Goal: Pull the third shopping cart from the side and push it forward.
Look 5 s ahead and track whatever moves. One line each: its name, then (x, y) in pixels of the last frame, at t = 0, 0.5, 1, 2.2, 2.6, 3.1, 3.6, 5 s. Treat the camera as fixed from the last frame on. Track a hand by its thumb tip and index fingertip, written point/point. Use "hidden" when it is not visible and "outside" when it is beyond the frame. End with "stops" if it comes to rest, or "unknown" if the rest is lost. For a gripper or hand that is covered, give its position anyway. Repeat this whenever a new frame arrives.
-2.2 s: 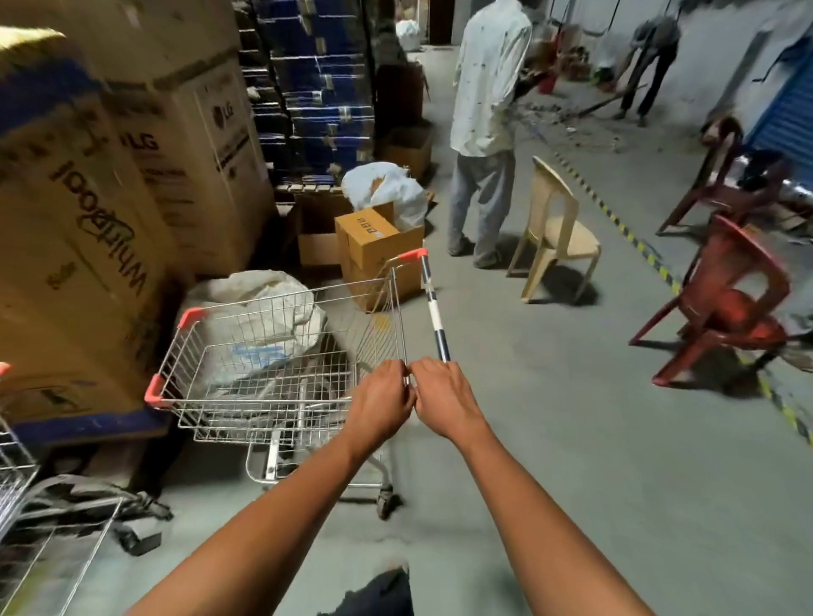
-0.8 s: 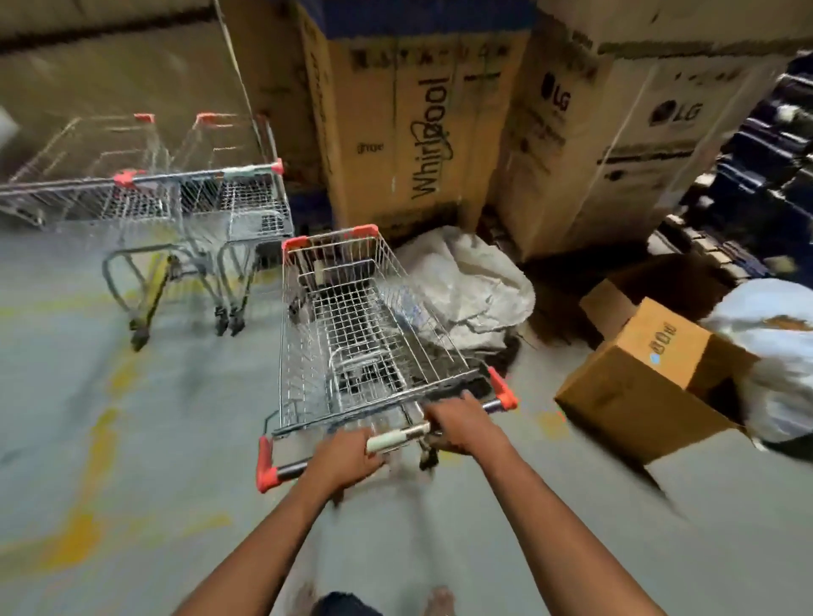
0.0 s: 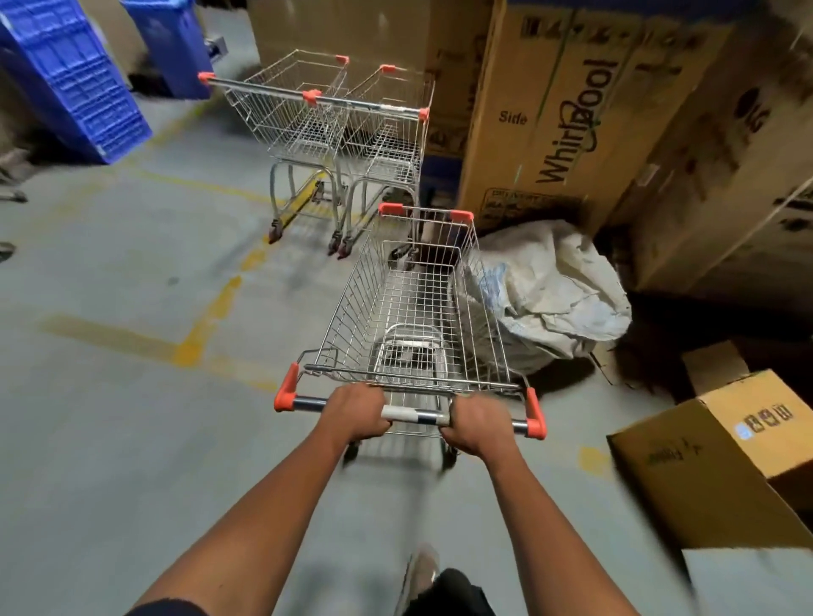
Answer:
wire shopping cart with white handle label: (409, 324) (406, 362) (394, 379) (188, 289) (114, 240) (55, 193) (31, 150) (59, 71)
left hand: (382, 419)/(374, 411) (424, 480)/(408, 470) (454, 494)/(438, 495) (240, 356)/(231, 360) (174, 299)/(165, 306) (79, 260)/(75, 265) (22, 215)/(24, 217) (26, 113)/(30, 113)
right hand: (445, 422)/(463, 422) (488, 453)/(494, 442) (496, 440)/(498, 428) (285, 316)/(293, 310) (212, 267)/(217, 264) (128, 234)/(135, 231) (69, 196)/(79, 198) (50, 110)/(59, 114)

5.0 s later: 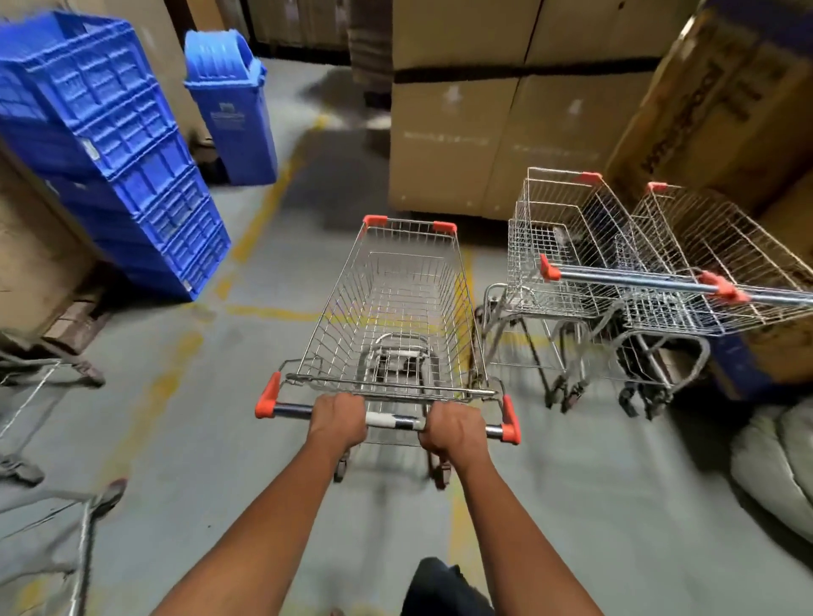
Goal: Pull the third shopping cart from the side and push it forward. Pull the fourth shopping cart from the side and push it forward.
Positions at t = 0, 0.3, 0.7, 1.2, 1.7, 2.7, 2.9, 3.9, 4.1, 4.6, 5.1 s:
wire shopping cart with white handle label: (396, 333) (399, 292) (420, 238) (440, 214) (441, 210) (445, 211) (446, 209) hidden hidden hidden hidden
wire shopping cart missing one red corner: (44, 540) (44, 540) (44, 540) (44, 540) (44, 540) (44, 540) (44, 540) (44, 540) (44, 540) (44, 540) outside
left hand: (356, 424)/(350, 415) (374, 371)/(371, 364) (388, 306)/(386, 301) (426, 272)/(420, 270) (428, 268)/(423, 266) (420, 264)/(420, 255) (392, 259)/(390, 253) (33, 435)/(18, 435) outside outside outside
right hand: (428, 428)/(436, 426) (439, 368)/(446, 367) (444, 306)/(452, 307) (475, 277)/(484, 275) (479, 274)/(487, 274) (455, 242)/(477, 262) (433, 232)/(444, 245) (58, 357)/(74, 351) (4, 381)/(18, 376) outside outside

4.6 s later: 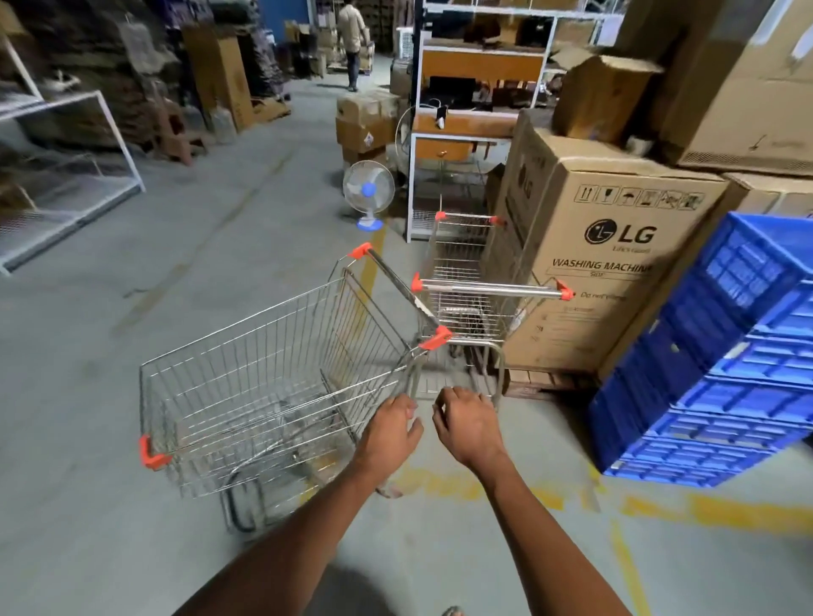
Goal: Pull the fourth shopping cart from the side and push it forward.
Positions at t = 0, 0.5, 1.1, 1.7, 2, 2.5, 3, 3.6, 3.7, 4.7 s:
wire shopping cart missing one red corner: (286, 387) (282, 389) (280, 402) (292, 400) (276, 414) (230, 448) (163, 483) (76, 574) (62, 592) outside
left hand: (419, 422)/(416, 411) (444, 325)/(436, 319) (422, 310)/(407, 314) (426, 301)/(421, 322) (418, 327)/(412, 341) (380, 364)/(373, 380) (320, 380)/(321, 397) (232, 378)/(241, 392) (218, 381)/(228, 390) (58, 457)/(70, 449)
right hand: (439, 411)/(446, 411) (455, 307)/(459, 309) (408, 276)/(404, 280) (399, 289)/(399, 290) (393, 297)/(386, 296) (367, 331)/(356, 327) (312, 350)/(312, 344) (215, 362)/(202, 359) (198, 367)/(182, 367) outside

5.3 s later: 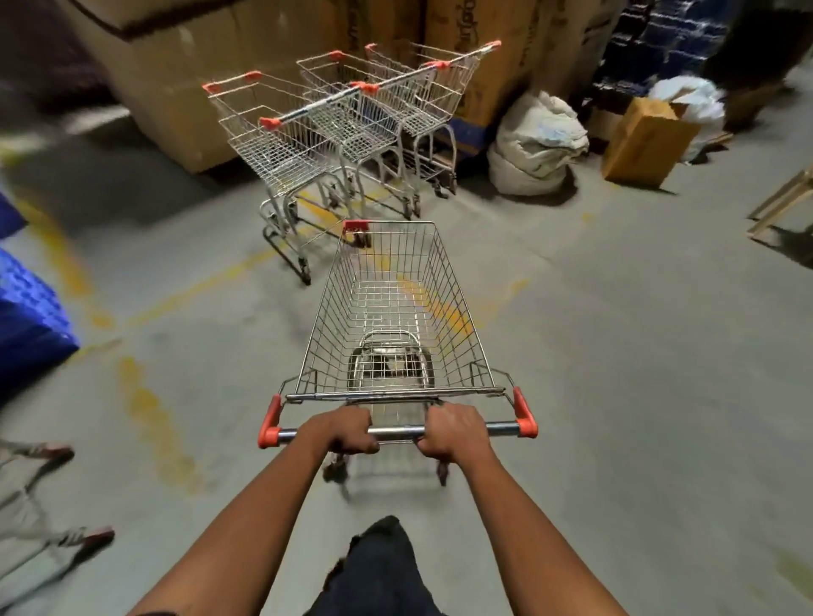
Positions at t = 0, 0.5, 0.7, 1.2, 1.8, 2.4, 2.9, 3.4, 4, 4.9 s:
wire shopping cart missing one red corner: (391, 330) (385, 298) (381, 289) (373, 267) (323, 222) (242, 184) (183, 146) (155, 122) (139, 115) (157, 111)
left hand: (376, 449)/(365, 443) (411, 406)/(398, 409) (418, 390)/(407, 394) (416, 346)/(407, 351) (360, 294)/(351, 295) (275, 246)/(269, 249) (208, 202)/(199, 207) (185, 168)/(178, 172) (166, 156)/(161, 159) (182, 158)/(179, 164)
right hand: (421, 437)/(435, 431) (448, 378)/(453, 365) (451, 362)/(455, 352) (442, 320)/(448, 310) (384, 272)/(391, 265) (300, 227)/(308, 223) (235, 187)/(242, 186) (213, 159)/(219, 155) (198, 148)/(204, 144) (210, 147)/(217, 145)

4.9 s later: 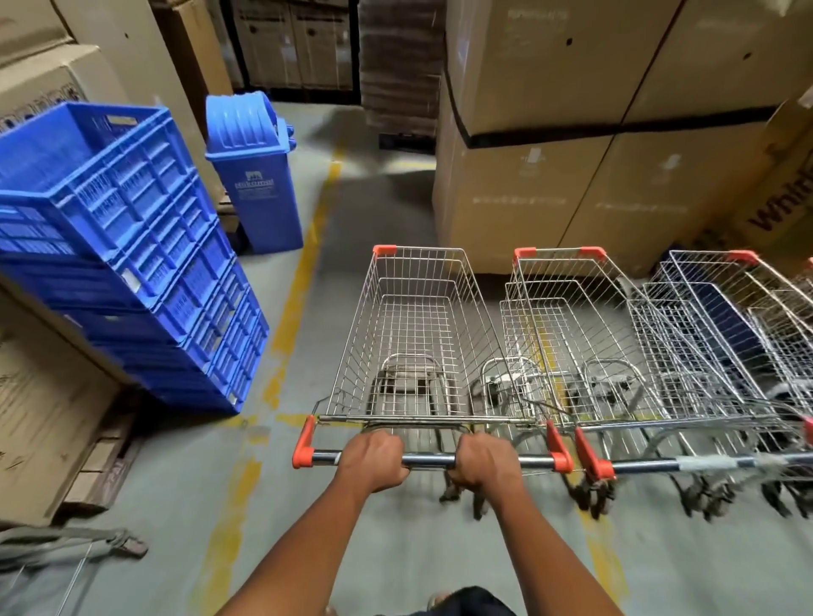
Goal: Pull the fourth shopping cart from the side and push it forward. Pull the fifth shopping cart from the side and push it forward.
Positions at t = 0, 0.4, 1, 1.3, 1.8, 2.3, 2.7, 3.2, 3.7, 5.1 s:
wire shopping cart missing one red corner: (417, 356) (423, 356) (426, 360) (428, 369) stops
wire shopping cart with plain metal handle: (57, 556) (57, 556) (57, 556) (57, 556) (57, 556) outside outside outside outside outside
left hand: (399, 465)/(391, 459) (411, 463)/(404, 456) (417, 458)/(388, 436) (263, 413)/(252, 418) outside outside outside outside outside outside
right hand: (454, 461)/(467, 457) (468, 463)/(482, 462) (412, 417)/(444, 430) (306, 396)/(324, 393) outside/(7, 429) outside outside outside outside outside

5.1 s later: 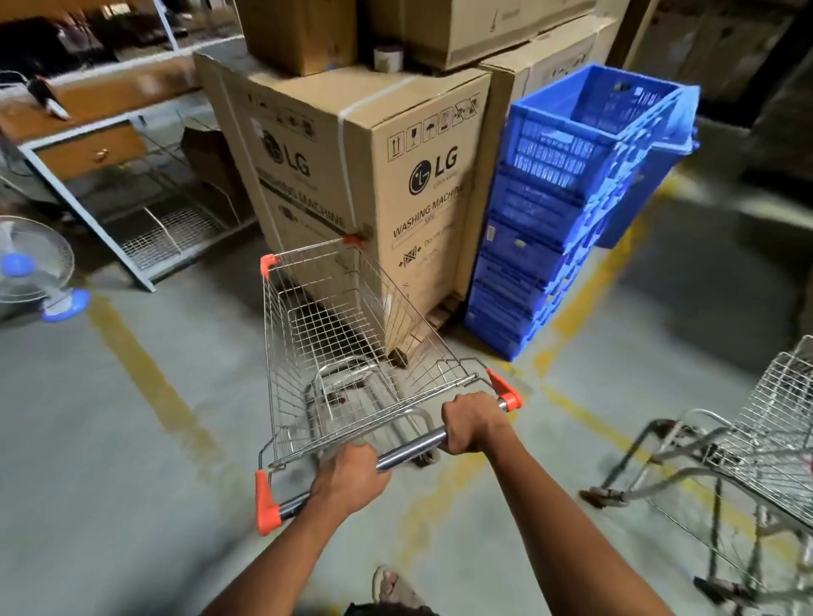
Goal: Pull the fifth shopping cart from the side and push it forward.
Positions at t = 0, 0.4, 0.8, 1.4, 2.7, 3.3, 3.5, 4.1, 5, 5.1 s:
wire shopping cart with plain metal handle: (349, 362) (375, 400) (429, 432) (470, 519) (579, 409) (617, 346) (626, 336) (647, 322) (646, 330) (648, 331)
left hand: (384, 467)/(370, 469) (386, 564)/(374, 552) outside outside (507, 487)/(501, 480) (566, 374)/(561, 369) (586, 360)/(580, 354) (623, 342)/(619, 334) (626, 354)/(617, 344) (628, 358)/(619, 349)
right hand: (450, 445)/(463, 435) (472, 557)/(487, 546) outside outside (585, 551)/(610, 561) (634, 417)/(654, 427) (648, 400)/(669, 409) (690, 377)/(712, 386) (690, 394)/(709, 406) (691, 396)/(711, 407)

